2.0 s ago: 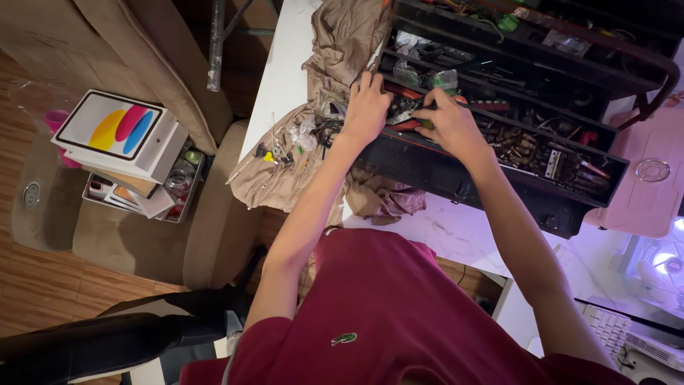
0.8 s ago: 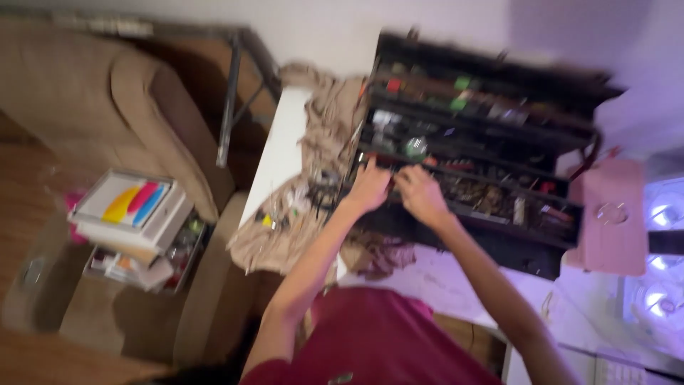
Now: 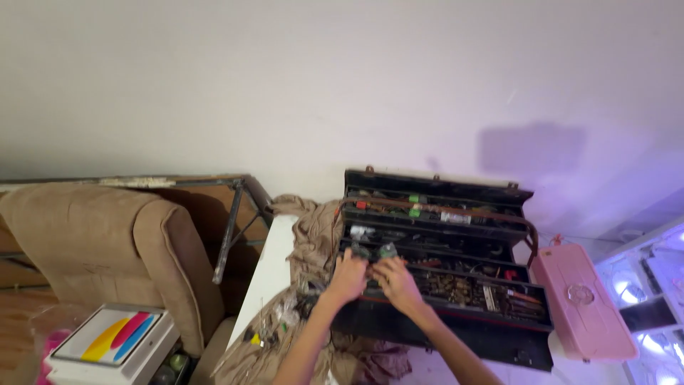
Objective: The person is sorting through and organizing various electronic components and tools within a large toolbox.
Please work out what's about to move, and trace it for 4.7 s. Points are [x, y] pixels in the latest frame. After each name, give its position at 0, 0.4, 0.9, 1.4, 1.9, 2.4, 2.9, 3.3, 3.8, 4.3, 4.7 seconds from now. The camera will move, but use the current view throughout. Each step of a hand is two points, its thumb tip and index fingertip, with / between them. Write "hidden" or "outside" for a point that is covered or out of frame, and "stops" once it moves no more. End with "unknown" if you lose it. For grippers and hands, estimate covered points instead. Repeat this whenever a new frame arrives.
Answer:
red-handled pliers: [359, 256] [358, 247] [309, 281] [265, 336] [277, 356] [277, 358] [268, 345] stops
silver metal hinge: hidden hidden hidden [340, 280] [340, 280] [340, 280] [340, 280] [352, 280] [366, 280] [360, 261] [361, 258]
left hand: [363, 273]/[363, 268] [334, 242]/[342, 249] [290, 296]/[300, 295] [250, 352]/[258, 359] [260, 366]/[257, 362] [257, 366]/[258, 359] [311, 275]/[310, 269] [356, 280]/[360, 275] [357, 282]/[359, 276] [352, 262]/[354, 257] [361, 263]/[360, 259]
right hand: [375, 277]/[373, 269] [384, 256]/[397, 235] [328, 299]/[326, 291] [282, 351]/[284, 343] [287, 371]/[291, 367] [293, 380]/[288, 373] [350, 293]/[346, 285] [371, 282]/[368, 275] [370, 276]/[367, 273] [370, 262]/[368, 253] [371, 246]/[367, 242]

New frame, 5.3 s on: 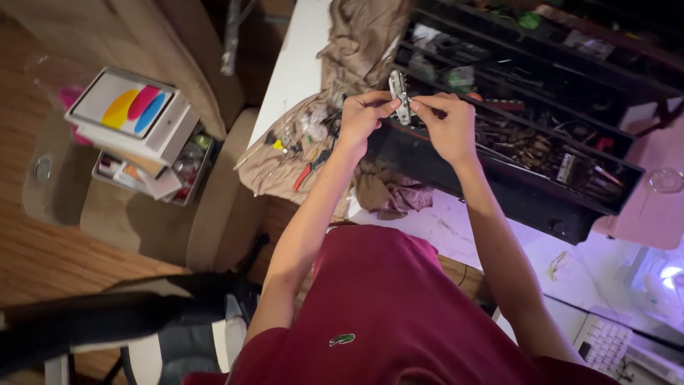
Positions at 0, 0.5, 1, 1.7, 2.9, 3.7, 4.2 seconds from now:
silver metal hinge: [400, 97] [314, 165] [318, 178] hidden [327, 169] stops
small red plastic piece: [440, 129] [440, 129] [440, 129] hidden hidden [433, 98] [446, 96]
yellow-headed key: [445, 122] [445, 122] [445, 122] [445, 122] [458, 120] [457, 97] [453, 113]
left hand: [399, 102]/[396, 100] [313, 169]/[310, 161] [313, 183]/[309, 176] [382, 112]/[383, 104] [447, 130]/[449, 114] [433, 92]/[438, 82] [437, 103]/[442, 91]
right hand: [414, 105]/[415, 97] [324, 173]/[322, 168] [322, 190]/[320, 185] [429, 136]/[429, 129] [455, 131]/[461, 114] [461, 95]/[462, 89] [461, 108]/[453, 104]

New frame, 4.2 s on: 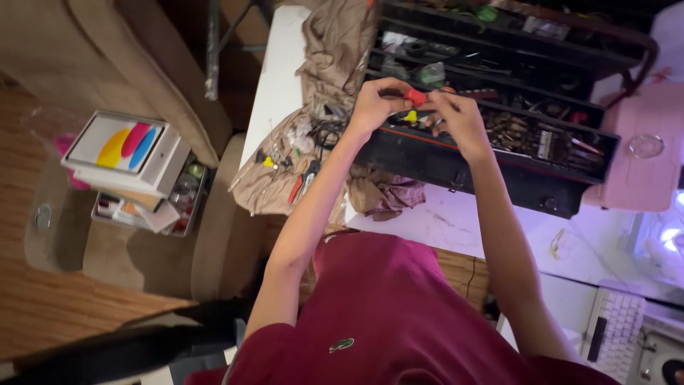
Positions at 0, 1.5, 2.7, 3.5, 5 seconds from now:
small red plastic piece: [416, 97] [411, 128] [516, 171] [523, 164] [495, 153]
small brown rag: [385, 195] [399, 181] [519, 163] [530, 157] [491, 152]
left hand: [408, 104]/[410, 92] [402, 129]/[405, 123] [516, 181]/[512, 167] [512, 184]/[518, 154] [488, 161]/[488, 144]
right hand: [430, 105]/[423, 103] [390, 191]/[388, 169] [531, 169]/[527, 163] [570, 161]/[576, 140] [524, 157]/[514, 150]

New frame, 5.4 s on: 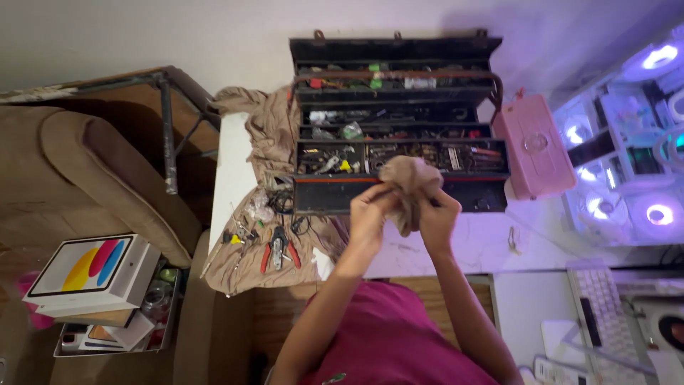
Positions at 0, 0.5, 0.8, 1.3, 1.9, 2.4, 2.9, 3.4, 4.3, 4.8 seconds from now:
small red plastic piece: [383, 189] [372, 199] [386, 190] [473, 185] [499, 178] [494, 177] stops
small brown rag: [409, 187] [390, 226] [383, 241] [375, 247] stops
left hand: [392, 196]/[396, 186] [372, 200]/[367, 190] [382, 188]/[383, 182] [470, 182]/[467, 179] [503, 174]/[500, 173] [499, 171]/[501, 165] [403, 216]/[400, 208] [297, 276]/[295, 275] [277, 225]/[275, 220] [293, 168]/[295, 160]
right hand: [417, 191]/[415, 191] [396, 230]/[396, 222] [377, 252]/[379, 237] [481, 191]/[481, 182] [511, 180]/[514, 175] [505, 175]/[509, 170] [420, 203]/[417, 198] [323, 269]/[319, 265] [304, 230]/[301, 224] [314, 170]/[312, 161]

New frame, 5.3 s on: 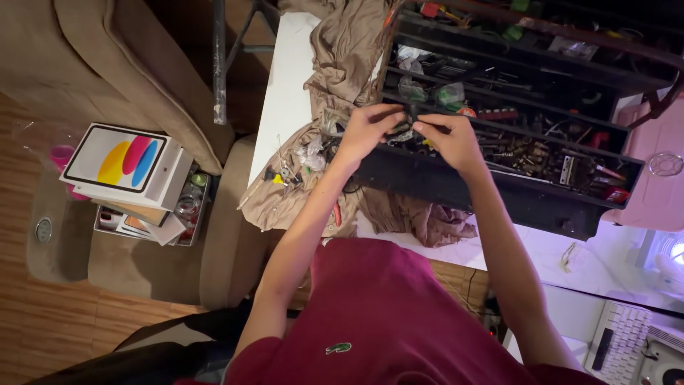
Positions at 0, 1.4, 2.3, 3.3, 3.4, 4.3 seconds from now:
small black component: [410, 118] [296, 186] hidden hidden hidden hidden
left hand: [399, 115]/[404, 109] [293, 192]/[292, 190] [287, 182]/[288, 175] [291, 210]/[290, 205] [291, 209]/[291, 205] [435, 144]/[436, 144]
right hand: [417, 126]/[418, 120] [385, 147]/[376, 134] [344, 159]/[343, 159] [298, 201]/[286, 194] [298, 202]/[286, 193] [475, 164]/[477, 150]

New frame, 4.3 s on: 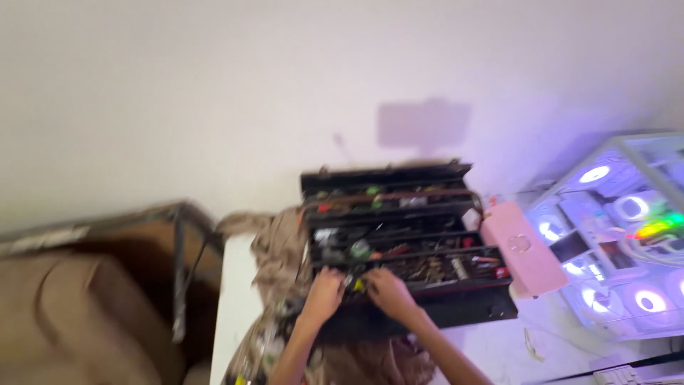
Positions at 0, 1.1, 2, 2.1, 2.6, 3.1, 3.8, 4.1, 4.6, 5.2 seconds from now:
yellow-headed key: [359, 286] [354, 292] [359, 298] [362, 295] [356, 282] [343, 286] outside outside outside outside
black-headed key: hidden hidden [329, 296] [329, 294] [341, 285] [313, 303] outside outside outside outside
left hand: [340, 286]/[340, 286] [331, 300]/[334, 291] [330, 303]/[331, 294] [331, 300]/[330, 289] [337, 285]/[340, 282] [303, 302]/[305, 297] outside outside outside outside
right hand: [368, 287]/[365, 277] [353, 301]/[350, 284] [356, 300]/[354, 291] [356, 297]/[356, 287] [353, 284]/[350, 280] [338, 292]/[336, 286] outside outside outside/[222, 384] outside/[217, 384]

